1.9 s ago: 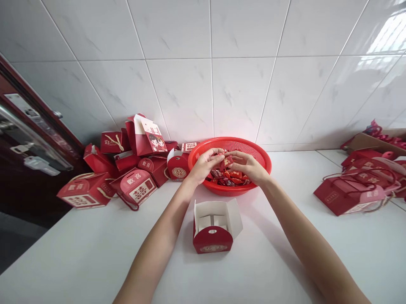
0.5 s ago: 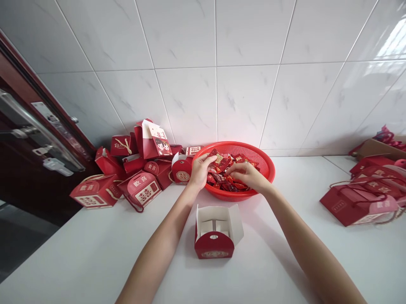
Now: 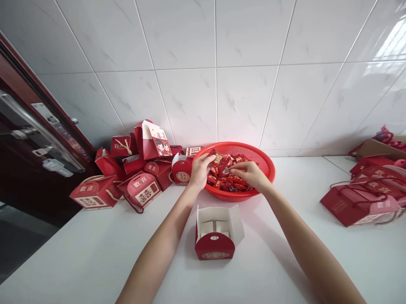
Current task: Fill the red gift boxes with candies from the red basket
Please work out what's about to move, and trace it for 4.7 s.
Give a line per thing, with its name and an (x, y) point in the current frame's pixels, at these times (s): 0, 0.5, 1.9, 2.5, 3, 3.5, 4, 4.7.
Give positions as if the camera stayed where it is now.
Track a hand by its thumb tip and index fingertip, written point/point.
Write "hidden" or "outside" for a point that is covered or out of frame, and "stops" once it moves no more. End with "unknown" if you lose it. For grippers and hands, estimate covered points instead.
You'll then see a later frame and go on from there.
right hand: (230, 171)/(227, 172) (242, 162)/(246, 160) (250, 164)/(244, 165) (230, 188)/(218, 189) (237, 179)/(232, 177) (241, 163)/(239, 159) (234, 178)/(227, 177) (230, 191)/(225, 190)

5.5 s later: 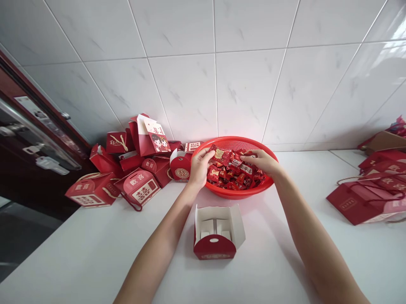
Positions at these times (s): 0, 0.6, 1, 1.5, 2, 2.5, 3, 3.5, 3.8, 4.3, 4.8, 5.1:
red candy packet with gold patch: (220, 155) (220, 155) (220, 155) (221, 155) (221, 155) (220, 153) (222, 151) (215, 146) (207, 145) (205, 144) (206, 144) (203, 144)
red candy packet with white label: hidden hidden hidden hidden (237, 171) (238, 162) (227, 160) (219, 155) (212, 151) (210, 151) (211, 152) (208, 151)
left hand: (216, 151)/(213, 155) (217, 152)/(215, 153) (218, 151)/(214, 155) (218, 153)/(215, 156) (219, 152)/(215, 157) (219, 151)/(217, 151) (221, 150)/(219, 153) (215, 148)/(211, 152) (207, 145)/(203, 152) (206, 145)/(201, 151) (206, 147)/(202, 153) (203, 146)/(198, 152)
right hand: (238, 157)/(240, 159) (246, 163)/(242, 151) (250, 161)/(245, 156) (253, 158)/(246, 156) (241, 176)/(243, 173) (240, 162)/(245, 166) (227, 161)/(235, 160) (228, 163)/(231, 161) (230, 169)/(223, 166) (218, 165)/(216, 168) (222, 151)/(223, 155) (231, 153)/(235, 157)

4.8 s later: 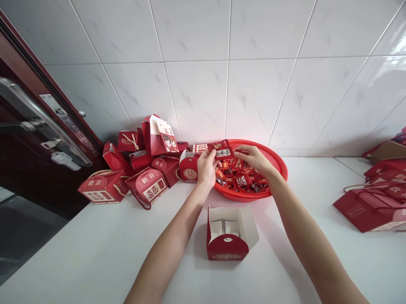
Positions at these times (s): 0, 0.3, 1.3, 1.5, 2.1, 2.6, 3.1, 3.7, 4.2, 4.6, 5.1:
red candy packet with gold patch: (218, 146) (214, 146) (210, 146) (210, 145) (211, 145) (213, 145) (218, 146) (224, 151) stops
red candy packet with white label: (222, 154) (219, 152) (213, 151) (213, 151) (214, 152) (216, 152) (221, 155) (227, 161) (230, 163) (225, 160) (224, 159)
red candy packet with gold character: hidden hidden hidden hidden hidden (238, 151) (240, 148) (243, 147) (234, 148) (226, 146) (224, 145)
left hand: (217, 148)/(213, 154) (214, 148)/(209, 153) (208, 148)/(206, 150) (209, 147)/(206, 151) (210, 148)/(206, 150) (212, 147)/(208, 151) (218, 147)/(212, 155) (226, 149)/(222, 154) (231, 151)/(226, 151) (225, 149)/(219, 152) (222, 148)/(215, 154)
right hand: (233, 153)/(232, 157) (240, 156)/(244, 160) (226, 180)/(222, 180) (228, 177)/(231, 181) (244, 157)/(246, 155) (239, 157)/(243, 156) (245, 152)/(252, 154) (247, 146)/(254, 150) (240, 149)/(246, 153) (242, 150)/(242, 148) (236, 176)/(233, 176)

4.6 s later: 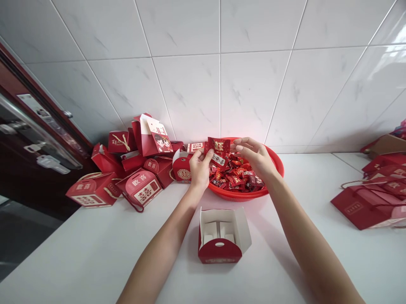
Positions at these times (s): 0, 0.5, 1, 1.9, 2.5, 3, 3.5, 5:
right hand: (235, 149)/(235, 147) (231, 176)/(228, 176) (238, 159)/(250, 166) (242, 183)/(231, 173) (254, 172)/(254, 174) (257, 166)/(252, 164) (245, 176)/(235, 177) (261, 142)/(259, 137)

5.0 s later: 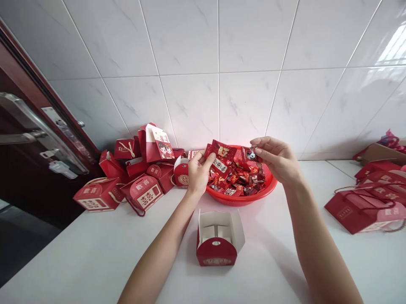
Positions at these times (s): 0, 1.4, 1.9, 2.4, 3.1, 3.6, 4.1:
red gift box with white interior: (217, 240) (207, 249) (205, 261) (206, 266) (205, 255) (206, 257) hidden
red candy packet with white label: (219, 165) hidden (194, 264) (196, 276) hidden hidden hidden
red candy packet with gold character: (223, 152) (217, 235) (211, 258) (213, 269) (213, 266) (213, 264) (240, 277)
dark red candy packet: (250, 155) (263, 294) hidden hidden hidden hidden (231, 257)
left hand: (218, 153)/(214, 152) (215, 223)/(219, 227) (197, 233)/(206, 245) (203, 249)/(205, 256) unknown
right hand: (253, 150)/(252, 146) (256, 254)/(241, 269) (258, 285)/outside (257, 287)/outside (256, 279)/(234, 302) (257, 284)/(235, 303) (239, 217)/(236, 230)

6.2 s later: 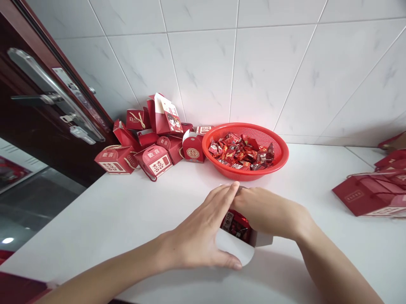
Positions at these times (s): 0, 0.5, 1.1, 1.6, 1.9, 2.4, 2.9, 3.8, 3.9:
red gift box with white interior: (239, 233) (239, 231) (248, 222) (243, 212) (242, 212) (242, 216) stops
left hand: (242, 272)/(238, 180) (245, 269)/(235, 176) (259, 254)/(248, 179) (237, 204)/(231, 180) (234, 197)/(240, 199) (236, 200)/(240, 196) (239, 206)/(237, 225) (242, 212)/(244, 206) (241, 209)/(242, 198)

